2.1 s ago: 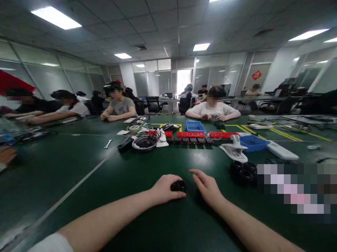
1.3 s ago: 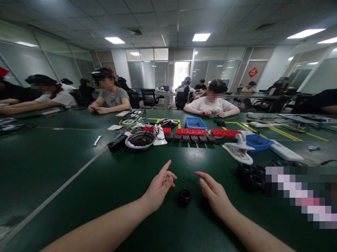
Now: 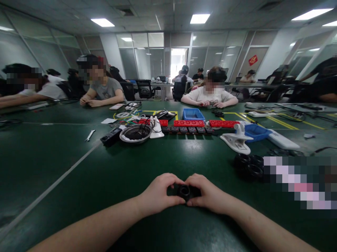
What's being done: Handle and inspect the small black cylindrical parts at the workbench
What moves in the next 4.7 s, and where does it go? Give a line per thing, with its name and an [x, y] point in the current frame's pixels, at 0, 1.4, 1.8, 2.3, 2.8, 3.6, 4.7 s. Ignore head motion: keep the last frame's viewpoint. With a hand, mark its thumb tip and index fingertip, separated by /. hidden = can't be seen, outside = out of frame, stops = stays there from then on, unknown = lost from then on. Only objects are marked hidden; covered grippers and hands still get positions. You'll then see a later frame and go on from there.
left hand: [184, 202]/[186, 188] [186, 210]/[184, 192] [184, 206]/[186, 191] [183, 207]/[190, 191] [185, 206]/[184, 194] [184, 208]/[186, 192] [188, 212]/[190, 193]
right hand: [187, 206]/[184, 194] [186, 212]/[189, 197] [185, 217]/[185, 195] [193, 210]/[186, 198] [184, 211]/[191, 200] [190, 210]/[187, 200] [190, 211]/[185, 201]

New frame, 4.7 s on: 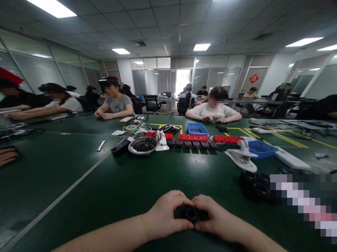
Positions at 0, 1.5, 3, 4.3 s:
left hand: [193, 229]/[195, 209] [193, 234]/[189, 212] [191, 232]/[188, 208] [189, 223]/[192, 207]
right hand: [195, 230]/[190, 218] [189, 235]/[194, 217] [187, 239]/[188, 214] [193, 229]/[189, 215]

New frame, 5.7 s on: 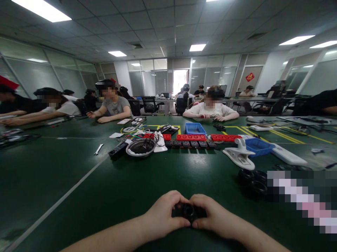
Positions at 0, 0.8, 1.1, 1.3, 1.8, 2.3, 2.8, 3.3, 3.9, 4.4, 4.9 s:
small black cylindrical ring: [189, 213] [189, 212] [189, 211] [189, 211] [189, 210] [189, 211] [190, 211] [189, 209] [188, 210] [186, 205] [188, 207]
left hand: [188, 227]/[190, 208] [188, 226]/[189, 209] [188, 225]/[191, 208] [190, 225]/[189, 208] [187, 224]/[187, 206] [189, 226]/[192, 206] [191, 226]/[188, 208] [193, 228]/[188, 199] [188, 224]/[192, 205] [186, 219]/[188, 200] [186, 218]/[192, 202]
right hand: [194, 228]/[189, 217] [193, 231]/[187, 217] [191, 228]/[189, 218] [192, 229]/[194, 216] [189, 236]/[183, 203] [195, 224]/[188, 216] [190, 229]/[192, 213] [190, 226]/[187, 204] [195, 225]/[190, 213] [186, 221]/[187, 197] [198, 220]/[187, 210]

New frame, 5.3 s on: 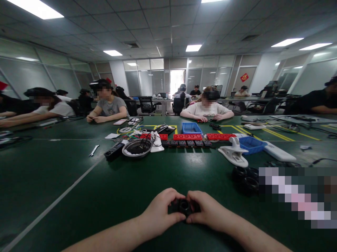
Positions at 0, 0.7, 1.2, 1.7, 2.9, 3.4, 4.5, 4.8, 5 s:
left hand: [183, 218]/[187, 203] [181, 220]/[188, 203] [182, 219]/[182, 204] [181, 221]/[187, 204] [181, 220]/[183, 204] [183, 230]/[187, 210] [181, 229]/[186, 209] [184, 229]/[185, 209] [183, 225]/[181, 206]
right hand: [189, 223]/[190, 211] [191, 221]/[186, 212] [181, 222]/[188, 211] [192, 226]/[185, 212] [187, 227]/[183, 208] [192, 234]/[187, 215] [192, 231]/[184, 217] [189, 234]/[189, 215] [182, 226]/[186, 212]

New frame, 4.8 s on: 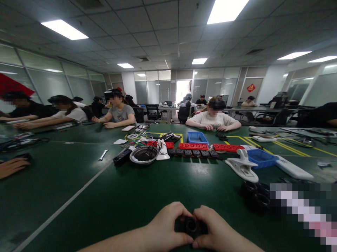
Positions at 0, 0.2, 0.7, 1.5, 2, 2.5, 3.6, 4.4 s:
small black cylindrical ring: [191, 226] [190, 221] [190, 219] [191, 223] [190, 221] [192, 223] [191, 228] [192, 226]
left hand: [191, 244]/[191, 222] [189, 240]/[188, 218] [191, 235]/[190, 213] [193, 242]/[191, 219] [191, 237]/[189, 215] [192, 242]/[191, 219] [189, 246]/[193, 222] [190, 242]/[189, 221]
right hand: [195, 251]/[196, 230] [188, 241]/[192, 226] [201, 237]/[186, 213] [195, 244]/[194, 226] [191, 243]/[185, 219] [197, 247]/[193, 227] [199, 251]/[193, 231] outside/[190, 220]

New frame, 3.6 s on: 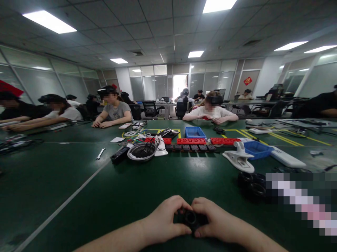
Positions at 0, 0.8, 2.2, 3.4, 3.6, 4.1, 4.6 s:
small black cylindrical ring: [190, 219] [190, 217] [190, 220] [188, 214] [188, 214] [190, 215] [189, 211]
left hand: [188, 235]/[191, 214] [189, 232]/[187, 213] [189, 239]/[190, 216] [192, 230]/[186, 208] [191, 229]/[191, 212] [192, 230]/[188, 212] [188, 227]/[186, 210]
right hand: [198, 240]/[191, 221] [188, 243]/[188, 212] [199, 246]/[191, 225] [196, 241]/[191, 218] [201, 224]/[188, 213] [197, 229]/[194, 221] [187, 232]/[190, 214]

